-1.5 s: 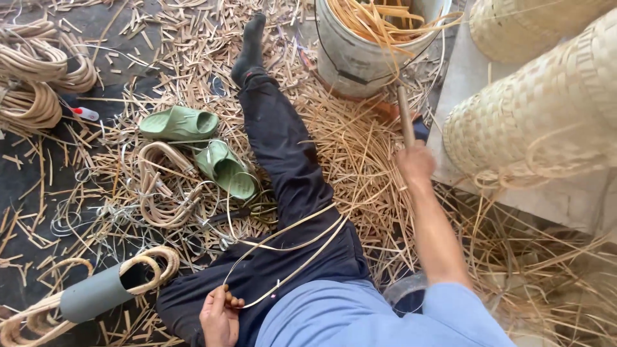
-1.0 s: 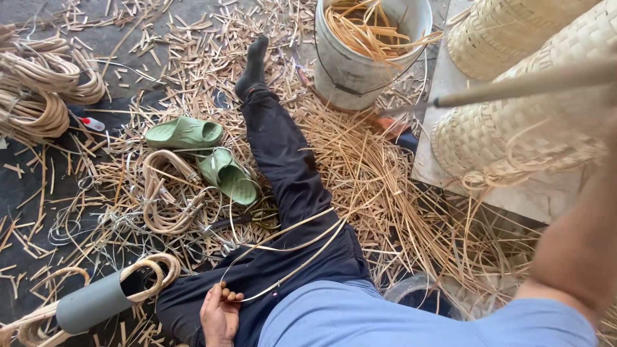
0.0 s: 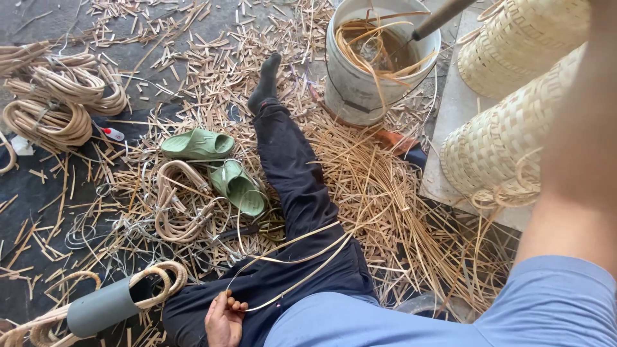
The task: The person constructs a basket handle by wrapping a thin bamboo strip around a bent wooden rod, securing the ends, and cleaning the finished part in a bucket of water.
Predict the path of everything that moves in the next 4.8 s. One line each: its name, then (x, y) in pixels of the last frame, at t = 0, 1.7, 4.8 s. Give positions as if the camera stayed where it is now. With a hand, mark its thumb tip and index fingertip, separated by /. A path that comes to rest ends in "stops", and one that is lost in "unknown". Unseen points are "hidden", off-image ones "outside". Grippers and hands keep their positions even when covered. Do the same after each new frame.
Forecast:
long wooden-handled metal tool: (439, 19) hidden (403, 56)
coiled bunch of orange bamboo strips: (374, 50) hidden (372, 66)

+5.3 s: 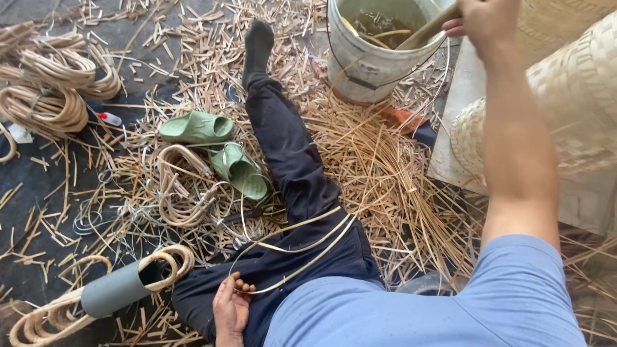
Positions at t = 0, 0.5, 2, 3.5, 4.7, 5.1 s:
long wooden-handled metal tool: (429, 29) (549, 74) (351, 134) stops
long thin bamboo strip: (308, 264) (304, 265) (312, 273) (317, 225) (300, 206) (257, 251)
left hand: (229, 278)/(237, 274) (222, 279)/(232, 275) (225, 286)/(234, 282) (214, 190)/(212, 185) (227, 271)/(227, 268) (239, 265)/(235, 263)
right hand: outside (600, 150)/outside outside (383, 148)/(384, 151) (393, 160)/(388, 144) (276, 247)/(271, 242)

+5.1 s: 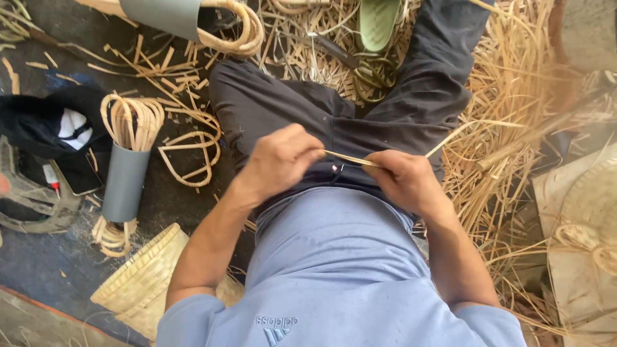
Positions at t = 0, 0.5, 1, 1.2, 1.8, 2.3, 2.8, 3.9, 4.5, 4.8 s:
long thin bamboo strip: (349, 158) (364, 116) (354, 148) (365, 154) (375, 127) (405, 108) (400, 109) (371, 138) (507, 124) (389, 152)
bent U-shaped wooden rod: hidden hidden hidden hidden hidden outside outside (333, 116) (343, 150) (356, 157)
left hand: (323, 155)/(321, 149) (320, 133)/(317, 125) (323, 122)/(321, 111) (325, 117)/(326, 112) (317, 77)/(316, 72) outside (233, 4)/outside (331, 123)/(325, 105) (343, 151)/(350, 141) (356, 164)/(355, 149)
right hand: (366, 172)/(366, 162) (369, 156)/(370, 144) (389, 174)/(390, 167) (404, 190)/(407, 181) (384, 144)/(384, 139) (407, 125)/(405, 123) (401, 127)/(399, 126) (386, 151)/(383, 146) (513, 150)/(523, 147) (417, 168)/(415, 155)

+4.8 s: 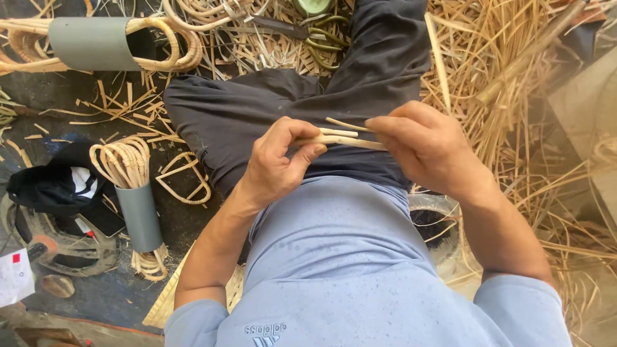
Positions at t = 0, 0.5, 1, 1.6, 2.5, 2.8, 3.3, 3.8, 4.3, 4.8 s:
long thin bamboo strip: (349, 125) (349, 130) (350, 130) (349, 127) (352, 97) (341, 121) (345, 144) (364, 150) (381, 108) (392, 136)
bent U-shaped wooden rod: (318, 139) (330, 136) (331, 135) (333, 131) (335, 112) (337, 98) (336, 99) (341, 106) (350, 126) (338, 111)
left hand: (321, 145)/(314, 131) (328, 142)/(327, 125) (333, 141)/(331, 121) (332, 140)/(328, 123) (327, 121)/(320, 112) (331, 105)/(328, 99) (332, 104)/(329, 101) (345, 121)/(342, 115) (348, 130)/(350, 122) (332, 115)/(334, 108)
right hand: (385, 135)/(376, 122) (376, 134)/(365, 125) (375, 133)/(366, 122) (371, 129)/(362, 119) (364, 125)/(364, 115) (346, 139)/(346, 135) (365, 145)/(361, 137) (358, 124)/(360, 114) (341, 115)/(355, 126) (426, 92)/(417, 107)

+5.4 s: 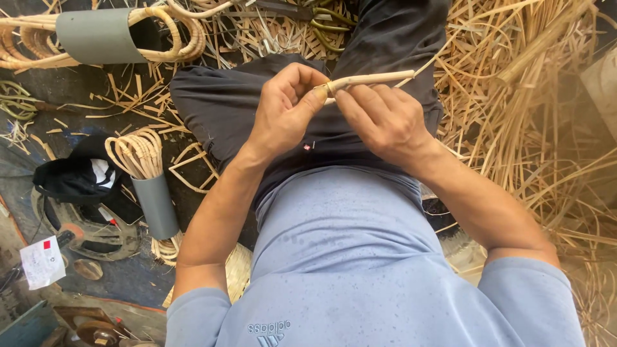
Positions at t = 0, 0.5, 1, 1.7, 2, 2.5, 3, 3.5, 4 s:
long thin bamboo strip: (410, 77) (405, 87) (415, 82) (367, 97) (369, 99) (351, 130) (352, 144) stops
bent U-shaped wooden rod: (330, 88) (330, 83) (335, 88) (344, 102) (346, 109) (338, 89) stops
left hand: (325, 91)/(326, 84) (327, 87)/(327, 76) (331, 88)/(331, 82) (340, 109)/(331, 107) (345, 114)/(337, 110) (334, 95)/(332, 86) (331, 86)/(333, 75) (338, 91)/(334, 79) (336, 95)/(332, 82)
right hand: (350, 105)/(339, 88) (340, 116)/(334, 108) (338, 115)/(335, 110) (347, 84)/(351, 84) (342, 92)/(344, 98) (350, 99)/(350, 96) (347, 113)/(343, 106) (345, 115)/(341, 110) (345, 115)/(344, 113)

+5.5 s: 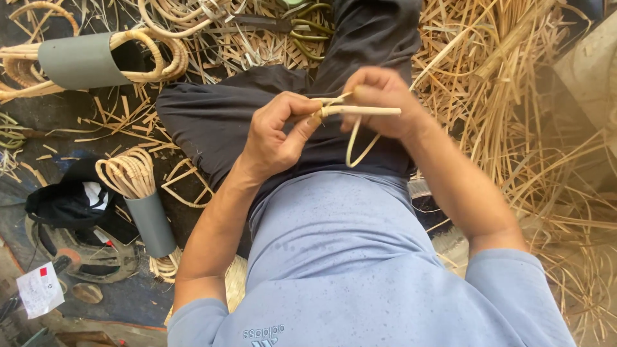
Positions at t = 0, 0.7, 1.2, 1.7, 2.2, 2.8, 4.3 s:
long thin bamboo strip: (354, 145) (340, 111) (324, 117) (343, 140) (379, 109) (358, 109) (310, 85)
bent U-shaped wooden rod: (323, 112) (282, 90) (311, 91) (306, 138) (265, 111) (252, 120) (241, 120)
scissors with olive-green handles: (285, 25) (285, 25) (285, 25) (285, 25) (285, 25) (285, 25) outside
left hand: (318, 116)/(317, 106) (280, 92)/(257, 52) (321, 113)/(323, 103) (300, 117)/(302, 111) (278, 118)/(278, 111) (245, 108)/(250, 102) (249, 97)/(249, 89)
right hand: (354, 89)/(348, 92) (363, 128)/(362, 123) (337, 135)/(337, 134) (372, 115)/(374, 108) (427, 156)/(434, 158) (426, 115)/(423, 108) (352, 36)/(378, 14)

